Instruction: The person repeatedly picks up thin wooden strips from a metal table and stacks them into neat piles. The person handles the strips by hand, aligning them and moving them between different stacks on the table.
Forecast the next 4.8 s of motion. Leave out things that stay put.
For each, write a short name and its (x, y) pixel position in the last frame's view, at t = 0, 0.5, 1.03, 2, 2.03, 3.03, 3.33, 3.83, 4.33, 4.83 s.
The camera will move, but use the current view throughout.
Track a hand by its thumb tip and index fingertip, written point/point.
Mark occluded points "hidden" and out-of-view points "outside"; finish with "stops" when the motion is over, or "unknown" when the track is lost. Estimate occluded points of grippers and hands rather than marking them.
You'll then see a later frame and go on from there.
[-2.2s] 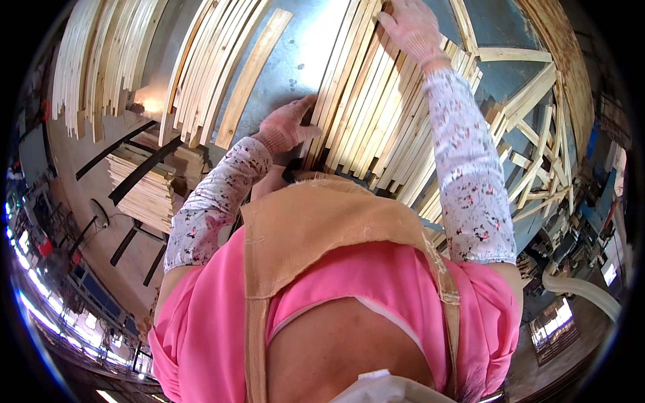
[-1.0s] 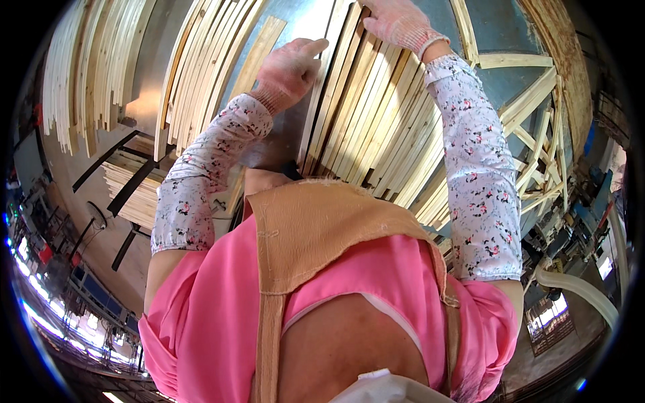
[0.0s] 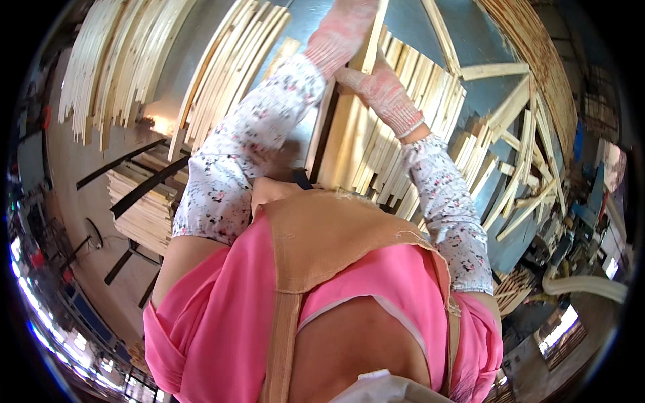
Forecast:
flat wooden strip: (279, 60) (257, 81) (265, 82) hidden hidden hidden hidden hidden hidden hidden
thin wooden strip: (363, 76) (290, 106) (272, 86) (272, 86) (272, 86) hidden hidden hidden hidden hidden
thin wooden strip: hidden (330, 100) (330, 100) (301, 95) (279, 82) (286, 87) (286, 87) (286, 87) hidden hidden
thin wooden strip: hidden hidden hidden hidden hidden (416, 85) (311, 89) (346, 77) stops
thin wooden strip: hidden hidden hidden hidden hidden hidden (435, 149) (435, 149) (459, 138) (455, 137)
left hand: (374, 20)/(351, 13) (250, 120)/(235, 88) (267, 125)/(255, 92) (267, 136)/(262, 119) (259, 134)/(253, 115) (337, 69)/(334, 59) (267, 136)/(251, 115) (379, 96)/(379, 73) (428, 73)/(425, 57) (432, 9)/outside
right hand: (339, 74)/(366, 37) (293, 110)/(285, 108) (364, 32)/(369, 27) (448, 131)/(456, 126) (446, 126)/(455, 120) (475, 84)/(477, 77) (442, 141)/(457, 134) (448, 108)/(462, 97) (470, 96)/(477, 85) (431, 83)/(444, 44)

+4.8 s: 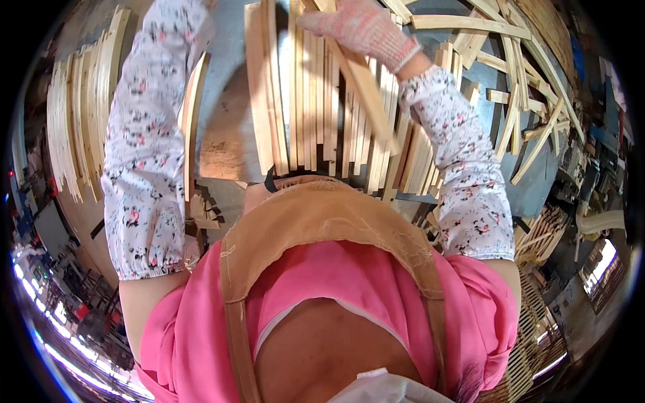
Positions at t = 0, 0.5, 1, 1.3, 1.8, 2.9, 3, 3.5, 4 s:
row of pale wooden strips: (322, 96) (322, 96) (325, 87) (326, 85) (316, 16) (299, 105) (301, 102) (278, 110) (278, 110)
thin wooden strip: (355, 71) (216, 91) (201, 113) (201, 113) hidden hidden hidden hidden hidden
thin wooden strip: hidden hidden hidden hidden hidden (357, 101) (357, 101) (358, 101) (336, 62)
left hand: outside (212, 156)/(196, 150) (270, 97)/(243, 84) (287, 82)/(259, 67) (211, 30)/(220, 12) (261, 89)/(244, 67) (266, 82)/(251, 60) (326, 13)/outside unknown
right hand: (300, 26)/outside (368, 50)/(384, 28) (371, 67)/(389, 64) (358, 72)/(380, 65) (374, 33)/outside (351, 43)/(356, 30) (352, 42)/(356, 30) (335, 130)/(341, 113) (377, 36)/(338, 23)

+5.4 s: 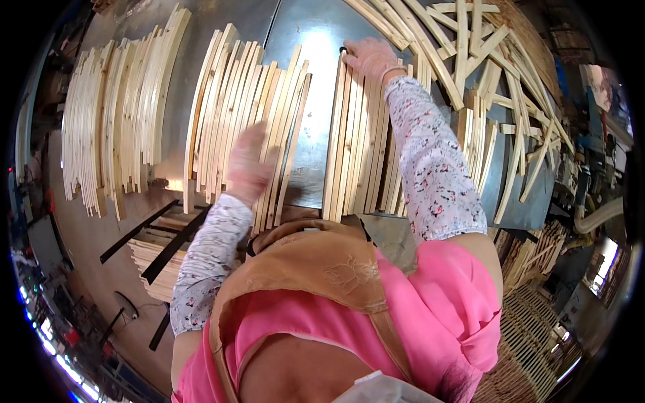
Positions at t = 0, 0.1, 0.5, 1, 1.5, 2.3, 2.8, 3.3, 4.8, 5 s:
bundle of uneven wooden strips: (242, 121) (242, 121) (242, 121) (254, 129) (253, 132) (114, 227) (164, 309) (169, 260) stops
pair of thin wooden strips: (335, 136) (335, 136) (330, 116) (305, 125) (313, 108) (176, 236) (145, 277) (157, 229) hidden hidden
left hand: (274, 147)/(258, 120) (309, 151)/(301, 123) (338, 160)/(332, 153) (233, 115)/(226, 99) (218, 141)/(201, 118) (136, 271)/(117, 266) (183, 329)/(177, 331) (183, 273)/(182, 278) (175, 283)/(177, 288) (157, 296)/(151, 303)
right hand: (348, 55)/(350, 43) (344, 52)/(343, 44) (337, 54)/(343, 33) (293, 141)/(320, 131) (289, 141)/(322, 123) (142, 190)/(133, 163) (161, 293)/(147, 265) (168, 231)/(162, 213) (195, 285)/(196, 274) (216, 238)/(218, 224)

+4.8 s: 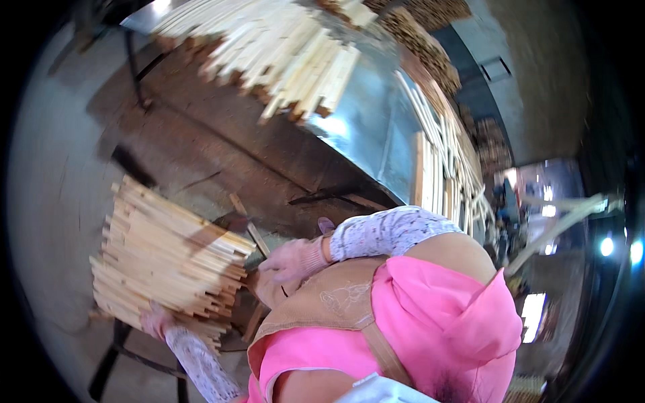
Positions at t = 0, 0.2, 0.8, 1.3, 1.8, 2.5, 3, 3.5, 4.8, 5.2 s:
row of pale wooden strips: (428, 171) (428, 171) (429, 187) (419, 180) (399, 161) (366, 113) stops
small bunch of wooden strips: hidden hidden (445, 218) (436, 209) (422, 188) (399, 155) (400, 143) stops
curved wooden strip: hidden hidden hidden hidden hidden (428, 115) (428, 115) (421, 131) (369, 124) (390, 117)
curved wooden strip: hidden hidden hidden hidden hidden (430, 146) (430, 146) (426, 148) (374, 119) (392, 113)
flat wooden strip: hidden hidden hidden hidden hidden (417, 106) (417, 106) (417, 106) (416, 104) (411, 88)
flat wooden strip: hidden hidden hidden hidden hidden (411, 96) (411, 96) (411, 96) (411, 96) (412, 83)
left hand: (153, 301)/(148, 310) (150, 302)/(129, 312) (414, 192)/(406, 170) (408, 187)/(395, 164) (379, 159)/(365, 138) (348, 213)/(338, 206) (404, 193)/(406, 173) (423, 155)/(414, 153) (373, 167)/(358, 156) (395, 147)/(390, 131)
right hand: (278, 281)/(267, 272) (360, 213)/(354, 204) (458, 220)/(461, 232) (435, 219)/(437, 221) (416, 201)/(417, 202) (399, 168)/(396, 166) (426, 133)/(427, 124) (429, 162)/(427, 154) (410, 108)/(415, 107) (403, 102)/(409, 96)

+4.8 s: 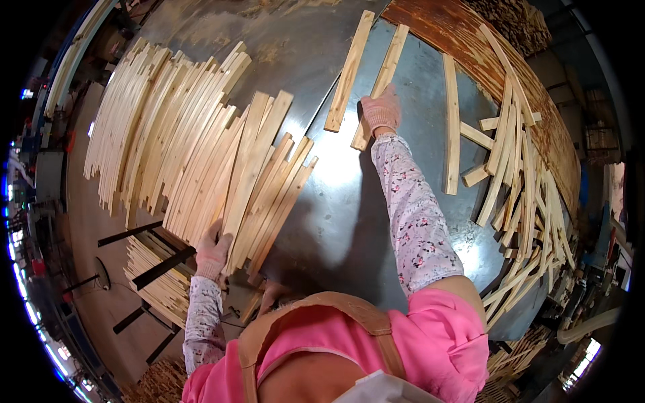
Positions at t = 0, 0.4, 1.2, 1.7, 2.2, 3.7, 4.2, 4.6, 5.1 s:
flat wooden strip: (382, 86) (358, 60) (379, 184) (297, 197) (312, 207) hidden hidden hidden hidden
flat wooden strip: (349, 71) (347, 54) (373, 180) (290, 190) (305, 202) hidden hidden hidden hidden
flat wooden strip: (451, 123) (451, 123) (451, 123) (503, 149) (397, 180) (302, 210) (302, 210) hidden hidden
thin wooden strip: hidden hidden hidden hidden (520, 193) (519, 179) (474, 166) (512, 96) (486, 160)
few long wooden strips: hidden hidden hidden hidden hidden (515, 159) (515, 161) (524, 170) (513, 169)
left hand: (231, 237)/(223, 221) (250, 214)/(236, 193) (372, 216)/(355, 191) (278, 246)/(263, 224) (400, 210)/(384, 183) (395, 230)/(392, 203) (462, 194)/(452, 178) (491, 124)/(481, 108) (468, 199)/(456, 185)
right hand: (368, 97)/(389, 90) (346, 93)/(368, 73) (377, 230)/(380, 228) (488, 160)/(494, 156) (482, 190)/(499, 182) (496, 213)/(511, 206) (497, 203)/(514, 196) (495, 215)/(504, 204) (473, 217)/(494, 202)

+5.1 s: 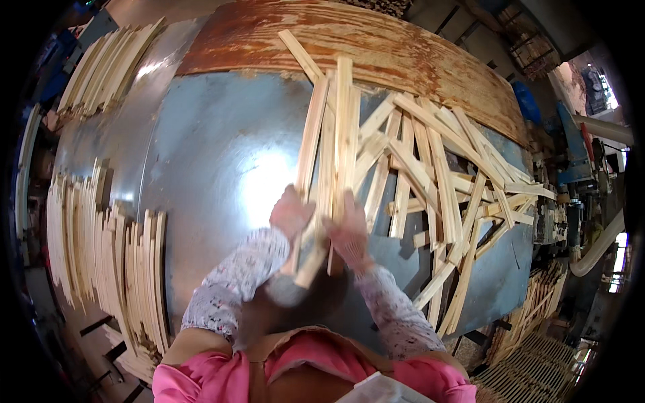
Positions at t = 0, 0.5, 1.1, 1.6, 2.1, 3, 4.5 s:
thin wooden strip: (308, 151) (232, 256) (158, 271) hidden hidden hidden hidden
few long wooden strips: (343, 141) (285, 195) (216, 276) (187, 301) (170, 286) stops
thin wooden strip: hidden (292, 278) (292, 278) (292, 278) (292, 278) (303, 254) (321, 256)
few flat wooden strips: hidden (326, 275) (326, 275) (326, 275) (326, 275) (326, 275) (359, 276)
left hand: (311, 205)/(293, 196) (252, 279)/(251, 266) (174, 311)/(160, 299) (185, 327)/(187, 319) (152, 325)/(141, 307) (126, 295)/(116, 282) (297, 315)/(291, 289)
right hand: (326, 222)/(350, 192) (325, 269)/(333, 238) (227, 328)/(235, 306) (189, 341)/(198, 315) (172, 319)/(185, 302) (316, 298)/(331, 283) (331, 328)/(350, 306)

